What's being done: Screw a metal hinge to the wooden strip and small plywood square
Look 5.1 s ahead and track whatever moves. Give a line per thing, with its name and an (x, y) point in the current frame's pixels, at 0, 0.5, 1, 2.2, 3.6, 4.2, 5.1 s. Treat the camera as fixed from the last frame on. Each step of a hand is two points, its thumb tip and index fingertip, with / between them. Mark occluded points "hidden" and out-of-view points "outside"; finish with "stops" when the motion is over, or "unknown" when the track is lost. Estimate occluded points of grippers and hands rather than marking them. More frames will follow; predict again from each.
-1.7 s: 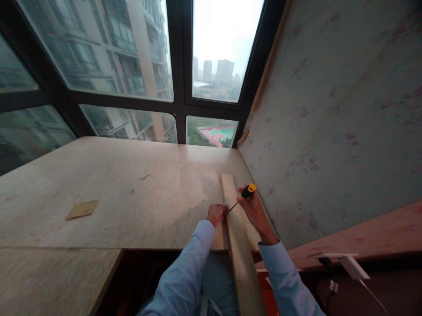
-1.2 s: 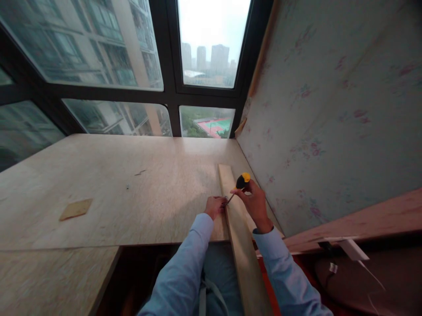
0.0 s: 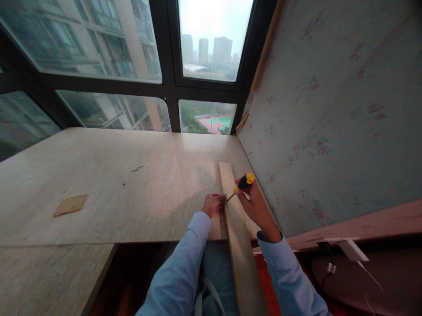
right hand: (236, 187)/(239, 178) (234, 188)/(238, 178) (232, 185)/(240, 182) (234, 182)/(245, 167) (238, 188)/(240, 170) (240, 189)/(244, 170) (232, 187)/(245, 170)

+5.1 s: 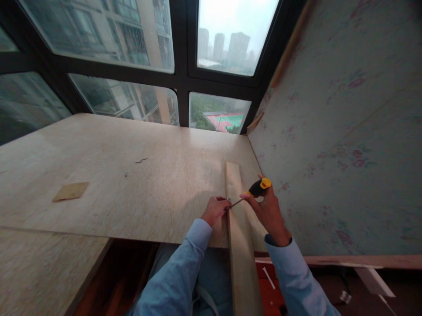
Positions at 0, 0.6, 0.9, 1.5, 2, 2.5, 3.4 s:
yellow and black screwdriver: (253, 191) (254, 189) (253, 191) (251, 191) (252, 193) (255, 192) (259, 198)
right hand: (241, 194)/(257, 176) (243, 193)/(258, 174) (247, 197)/(255, 177) (245, 196)/(253, 177) (247, 198)/(253, 177) (250, 198)/(257, 176) (250, 193)/(256, 188)

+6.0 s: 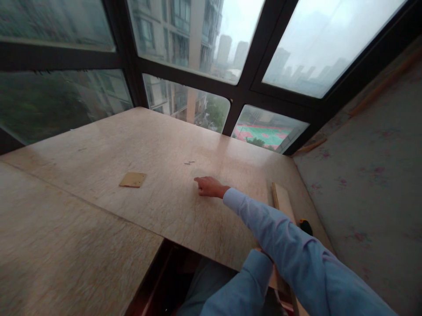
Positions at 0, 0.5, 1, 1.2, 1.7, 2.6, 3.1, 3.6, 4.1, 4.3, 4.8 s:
yellow and black screwdriver: (306, 229) (306, 229) (306, 229) (306, 229) (306, 229) (306, 229) (308, 237) (357, 226) (341, 223) (338, 221) (336, 219)
tiny metal screw: (198, 188) (248, 198) (310, 226) (307, 226) (296, 231) (285, 231) stops
right hand: (200, 190)/(194, 182) (245, 199)/(236, 179) (307, 225)/(301, 206) (304, 227)/(298, 215) (296, 229)/(287, 224) (290, 227)/(288, 232) (305, 235)/(305, 229) (359, 230)/(356, 218) (338, 228)/(337, 215) (334, 227)/(333, 214) (334, 224)/(333, 213)

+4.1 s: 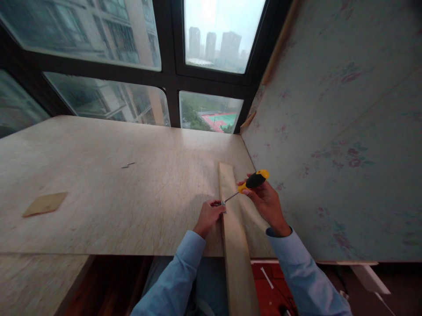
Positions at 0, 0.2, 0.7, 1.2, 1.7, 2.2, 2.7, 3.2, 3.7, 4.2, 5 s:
yellow and black screwdriver: (250, 183) (248, 183) (248, 181) (244, 185) (243, 185) (244, 186) (243, 188) (241, 187) stops
right hand: (244, 189)/(247, 178) (242, 189)/(245, 178) (242, 187)/(246, 177) (234, 190)/(240, 179) (232, 190)/(241, 178) (233, 189)/(245, 176) (234, 192)/(244, 174) (234, 192)/(240, 176) (235, 195)/(241, 175) (234, 196)/(241, 175) (235, 196)/(236, 180)

